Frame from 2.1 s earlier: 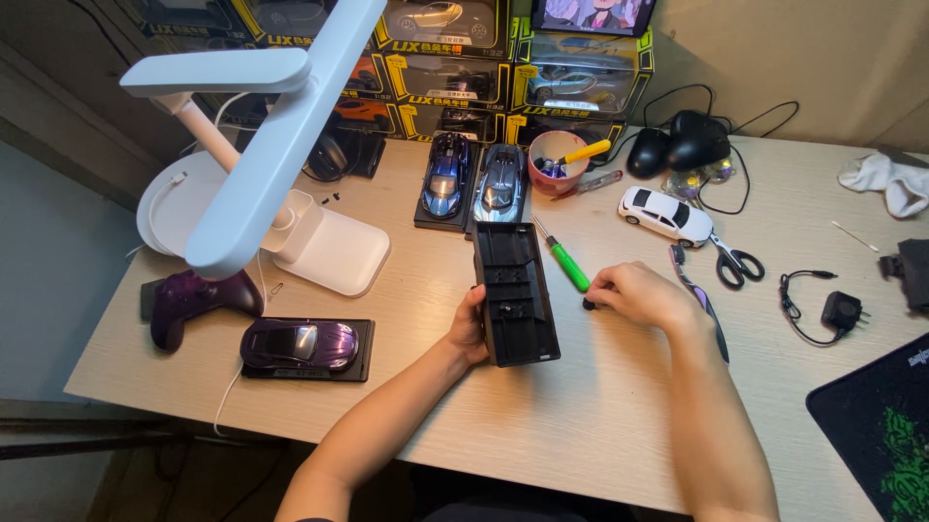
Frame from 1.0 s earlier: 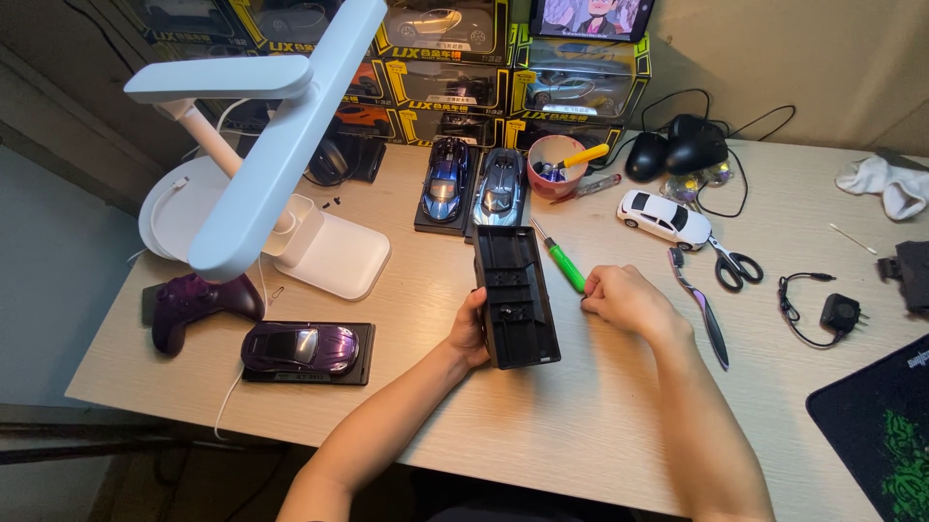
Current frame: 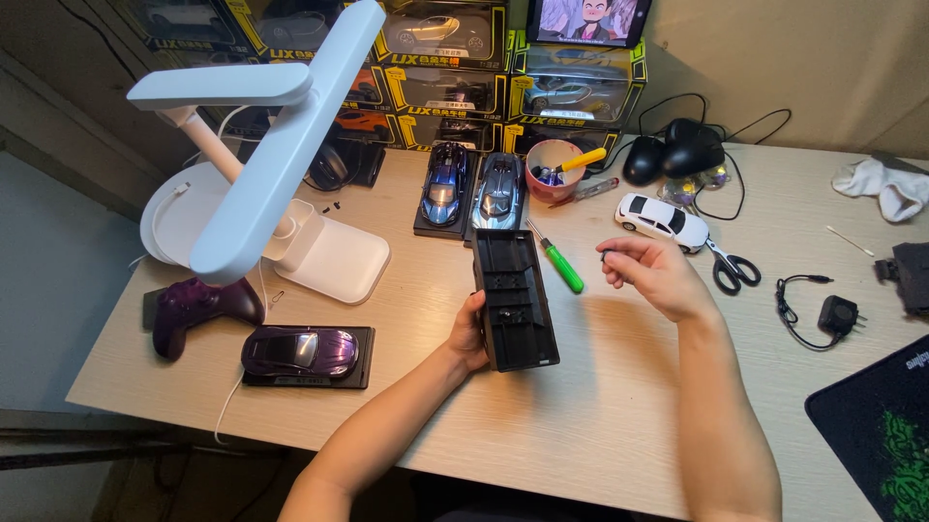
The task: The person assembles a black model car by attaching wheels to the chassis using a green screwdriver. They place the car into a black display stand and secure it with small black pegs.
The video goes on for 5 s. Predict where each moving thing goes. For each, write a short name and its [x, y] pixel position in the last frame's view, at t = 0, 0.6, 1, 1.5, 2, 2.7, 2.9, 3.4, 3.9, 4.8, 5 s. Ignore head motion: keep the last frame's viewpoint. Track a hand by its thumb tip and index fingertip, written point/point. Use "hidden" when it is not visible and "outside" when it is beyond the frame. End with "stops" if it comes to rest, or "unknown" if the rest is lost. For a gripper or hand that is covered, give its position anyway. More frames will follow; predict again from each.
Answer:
black display stand: [515, 299] [515, 300] [516, 301] [520, 305] [521, 298] [533, 291] [532, 294] [524, 297] [517, 293] stops
small black peg: [602, 254] [636, 231] [633, 234] [582, 254] hidden hidden hidden hidden hidden hidden [517, 311]
left hand: [486, 281]/[517, 290] [485, 281]/[517, 290] [489, 279]/[521, 289] [482, 292]/[531, 292] [496, 291]/[520, 287] [501, 274]/[498, 275] [499, 280]/[515, 272] [492, 285]/[495, 266] [482, 285]/[493, 271] [485, 273]/[479, 256] [515, 324]/[513, 292]
right hand: [608, 258]/[598, 248] [647, 231]/[637, 225] [643, 229]/[630, 226] [590, 248]/[581, 247] [545, 271]/[540, 272] [547, 272]/[543, 271] [544, 274]/[541, 273] [539, 280]/[536, 277] [533, 282]/[532, 278] [540, 283]/[539, 274] [526, 316]/[523, 309]

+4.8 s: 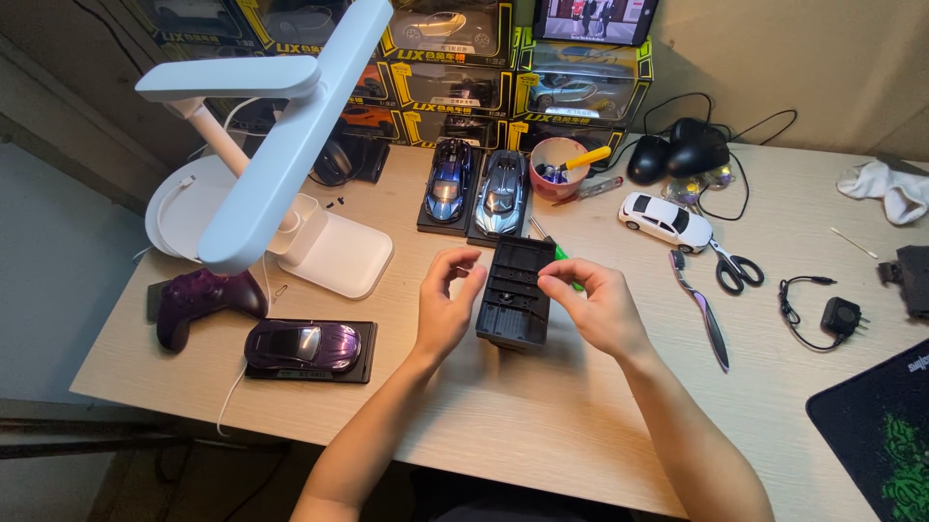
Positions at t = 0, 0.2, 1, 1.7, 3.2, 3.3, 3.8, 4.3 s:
left hand: [486, 270]/[480, 253] [515, 321]/[513, 288] [513, 319]/[518, 306] [515, 313]/[520, 305] [516, 321]/[517, 327] [518, 322]/[516, 334] [520, 325]/[514, 328] [516, 322]/[516, 324]
right hand: [541, 280]/[540, 271] [527, 313]/[523, 306] [520, 321]/[521, 320] [525, 304]/[522, 308] [521, 312]/[515, 316] stops

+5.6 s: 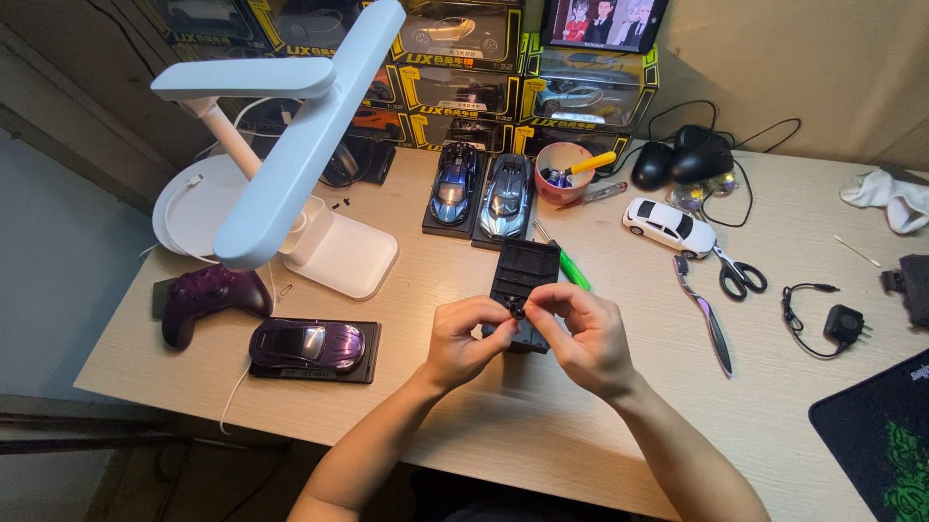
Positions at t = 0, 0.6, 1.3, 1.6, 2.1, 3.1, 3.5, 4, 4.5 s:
black display stand: [523, 293] [523, 293] [523, 293] [523, 293] [523, 293] [531, 289] [540, 281] [537, 288] [539, 292]
black model car: hidden hidden hidden hidden [513, 350] [513, 343] [505, 319] [495, 286] [505, 303]
small black peg: [518, 310] [521, 321] [529, 333] [536, 350] [573, 284] hidden hidden hidden hidden
left hand: [517, 318]/[516, 325] [518, 327]/[517, 334] [523, 333]/[521, 344] [530, 345]/[529, 352] [482, 271]/[470, 287] [510, 280]/[506, 283] [501, 277]/[503, 274] [508, 279]/[532, 287] [507, 282]/[531, 279]
right hand: [534, 309]/[530, 298] [521, 332]/[511, 311] [532, 337]/[521, 331] [535, 363]/[532, 352] [573, 296]/[577, 286] [537, 289]/[539, 284] [549, 282]/[551, 279] [547, 290]/[548, 285] [536, 285]/[536, 282]

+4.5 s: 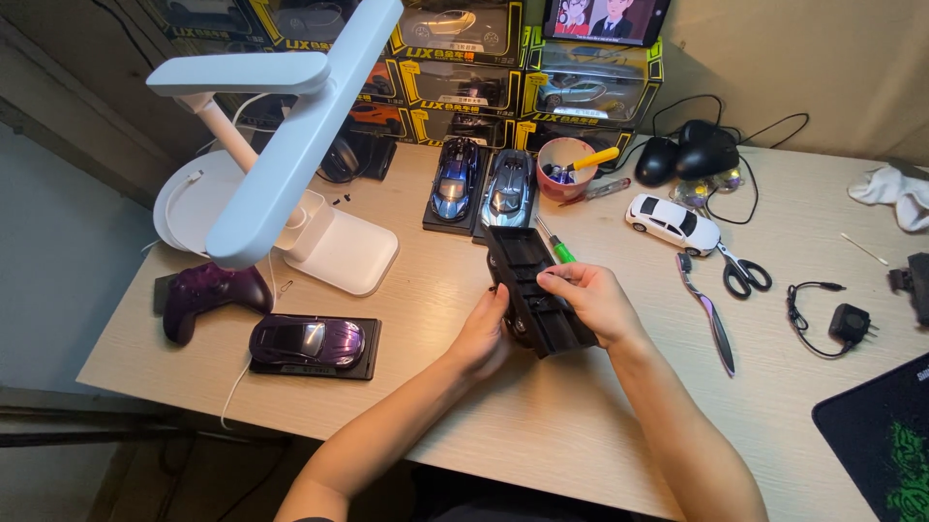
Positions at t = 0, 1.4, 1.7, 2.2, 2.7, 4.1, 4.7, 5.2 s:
left hand: [508, 279]/[531, 276] [498, 277]/[542, 275] [506, 279]/[519, 283] [499, 282]/[521, 274] [499, 287]/[512, 294] [512, 291]/[498, 273] [519, 291]/[499, 270] [519, 293]/[499, 271]

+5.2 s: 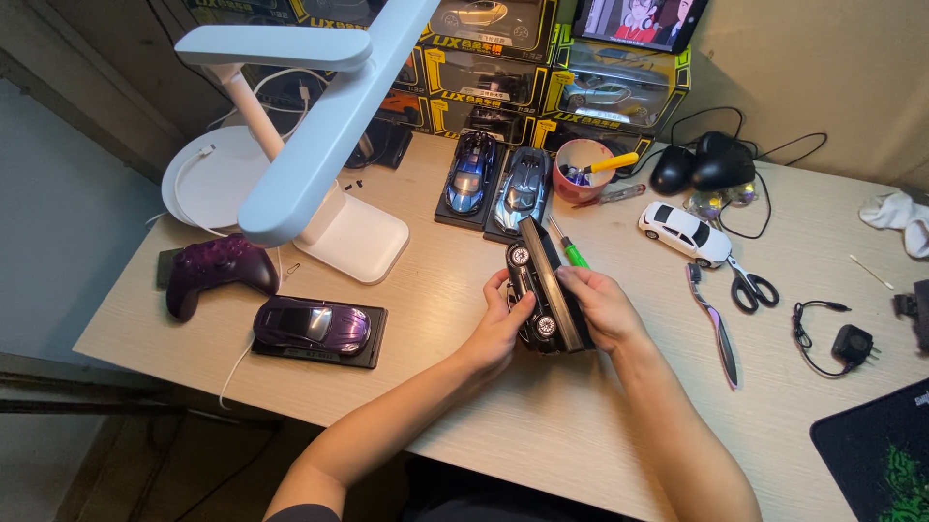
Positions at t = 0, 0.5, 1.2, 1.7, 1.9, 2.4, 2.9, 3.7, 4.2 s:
black display stand: [555, 286] [554, 287] [533, 300] [536, 310] [543, 306] [556, 297] [560, 294] [538, 304] [536, 309]
black model car: [528, 297] [529, 298] [506, 326] [506, 318] [506, 315] [532, 307] [539, 304] [507, 308] [506, 311]
left hand: [529, 292]/[509, 269] [528, 290]/[509, 269] [518, 287]/[525, 289] [490, 284]/[539, 280] [495, 288]/[539, 282] [516, 291]/[546, 279] [546, 311]/[546, 279] [537, 300]/[527, 298] [529, 308]/[530, 308]
right hand: [556, 271]/[549, 277] [553, 273]/[547, 278] [538, 284]/[540, 278] [543, 287]/[543, 282] [545, 278]/[546, 277] [554, 272]/[552, 272] [553, 271]/[550, 271] [537, 278]/[541, 276] [535, 281]/[539, 279]

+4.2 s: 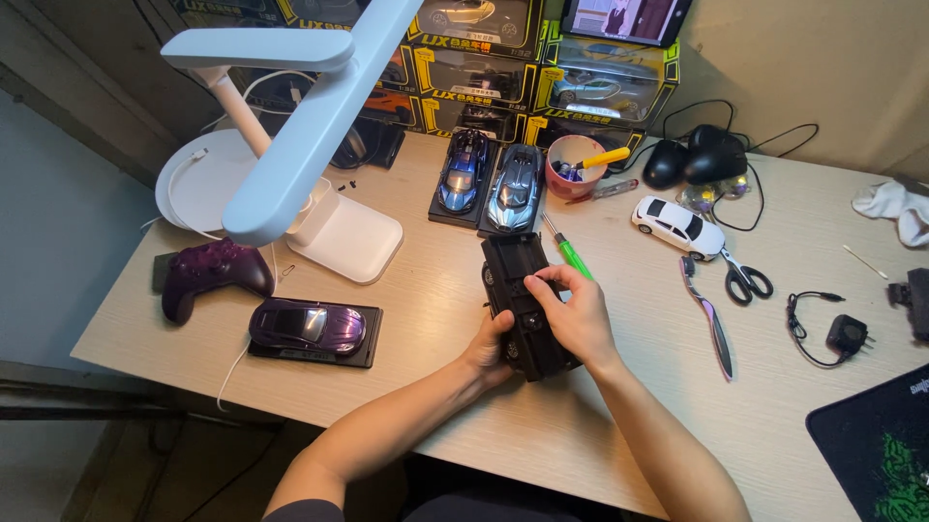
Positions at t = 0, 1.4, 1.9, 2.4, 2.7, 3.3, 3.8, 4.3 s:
left hand: [522, 305]/[523, 305] [542, 313]/[534, 307] [529, 312]/[536, 303] [511, 301]/[537, 293] [515, 307]/[534, 294] stops
right hand: [529, 278]/[533, 276] [537, 286]/[541, 282] [531, 282]/[541, 284] [540, 289]/[534, 278] [546, 291]/[542, 277] [547, 287]/[538, 279] [543, 291]/[546, 285] [540, 297]/[544, 295]

